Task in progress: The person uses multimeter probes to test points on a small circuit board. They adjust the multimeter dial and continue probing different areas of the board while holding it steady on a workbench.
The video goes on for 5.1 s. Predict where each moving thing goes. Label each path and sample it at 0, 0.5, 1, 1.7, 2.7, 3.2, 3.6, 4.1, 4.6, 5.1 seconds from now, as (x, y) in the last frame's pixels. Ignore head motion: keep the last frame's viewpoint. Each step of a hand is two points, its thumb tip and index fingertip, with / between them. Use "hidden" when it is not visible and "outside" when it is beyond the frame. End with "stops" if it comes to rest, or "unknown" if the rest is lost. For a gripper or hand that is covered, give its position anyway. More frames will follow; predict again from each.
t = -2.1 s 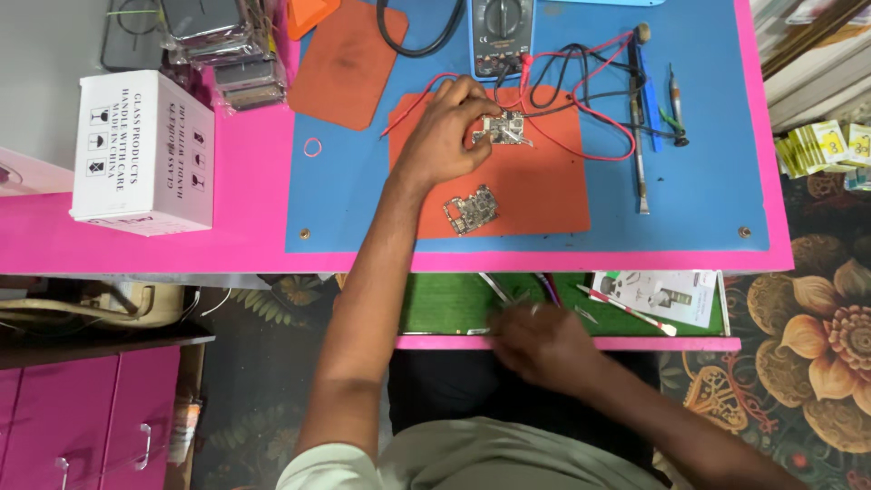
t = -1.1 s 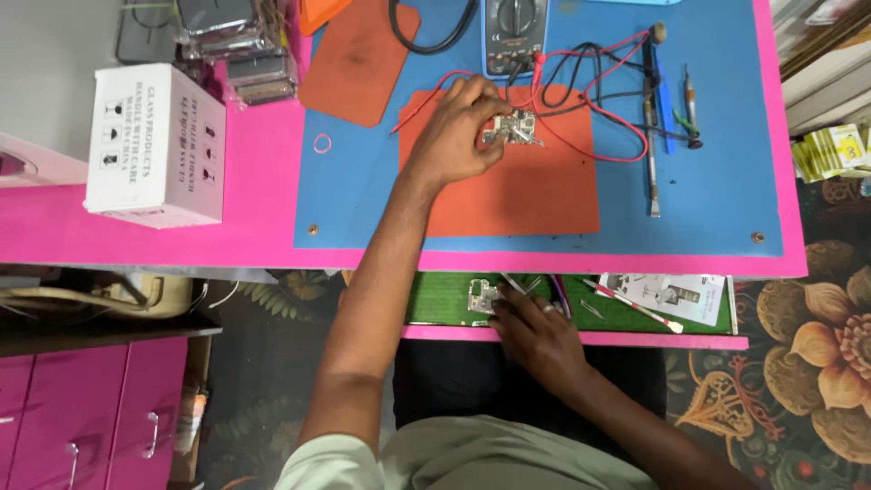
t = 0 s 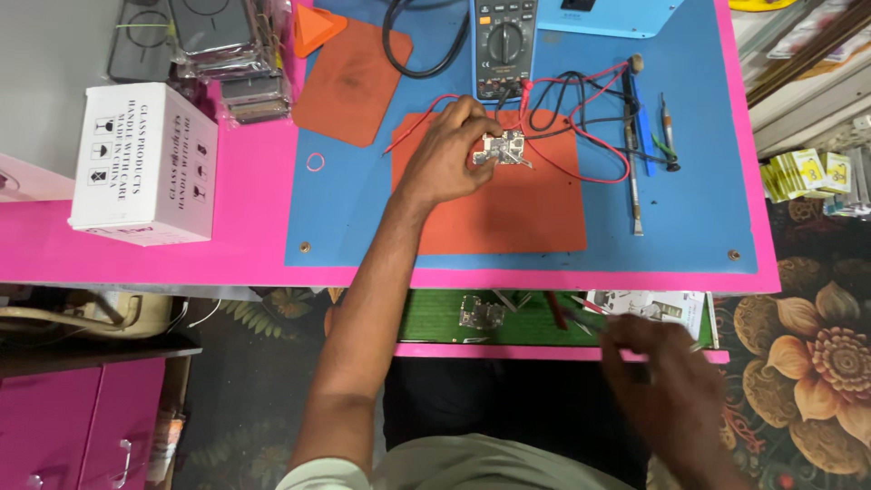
purple and white toothbrush: hidden (612, 186) (585, 179) (570, 172) (570, 163) (564, 174) (564, 169) (572, 158) (572, 158) (621, 149)
right hand: (612, 342)/(619, 330) (543, 163)/(551, 146) (524, 182)/(528, 179) (516, 160)/(520, 143) (521, 146)/(524, 139) (510, 165)/(514, 156) (517, 152)/(518, 147) (521, 139)/(529, 132) (524, 140)/(527, 134) (570, 113)/(575, 111)

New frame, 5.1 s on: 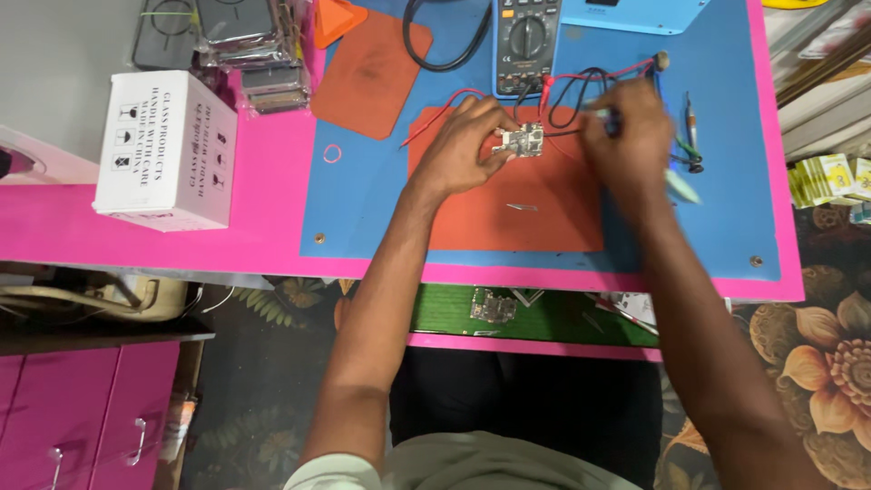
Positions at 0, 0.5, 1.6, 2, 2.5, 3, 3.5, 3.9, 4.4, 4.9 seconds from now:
purple and white toothbrush: (644, 150) (720, 144) (708, 142) (724, 137) (700, 139) stops
small metal blade: (523, 207) (523, 207) hidden hidden (724, 126) (532, 141) (526, 144) stops
right hand: (592, 112)/(597, 110) (552, 199)/(551, 187) (721, 175)/(731, 164) (730, 152)/(742, 150) (746, 126)/(739, 122) (537, 143)/(542, 139) (540, 151)/(540, 144) stops

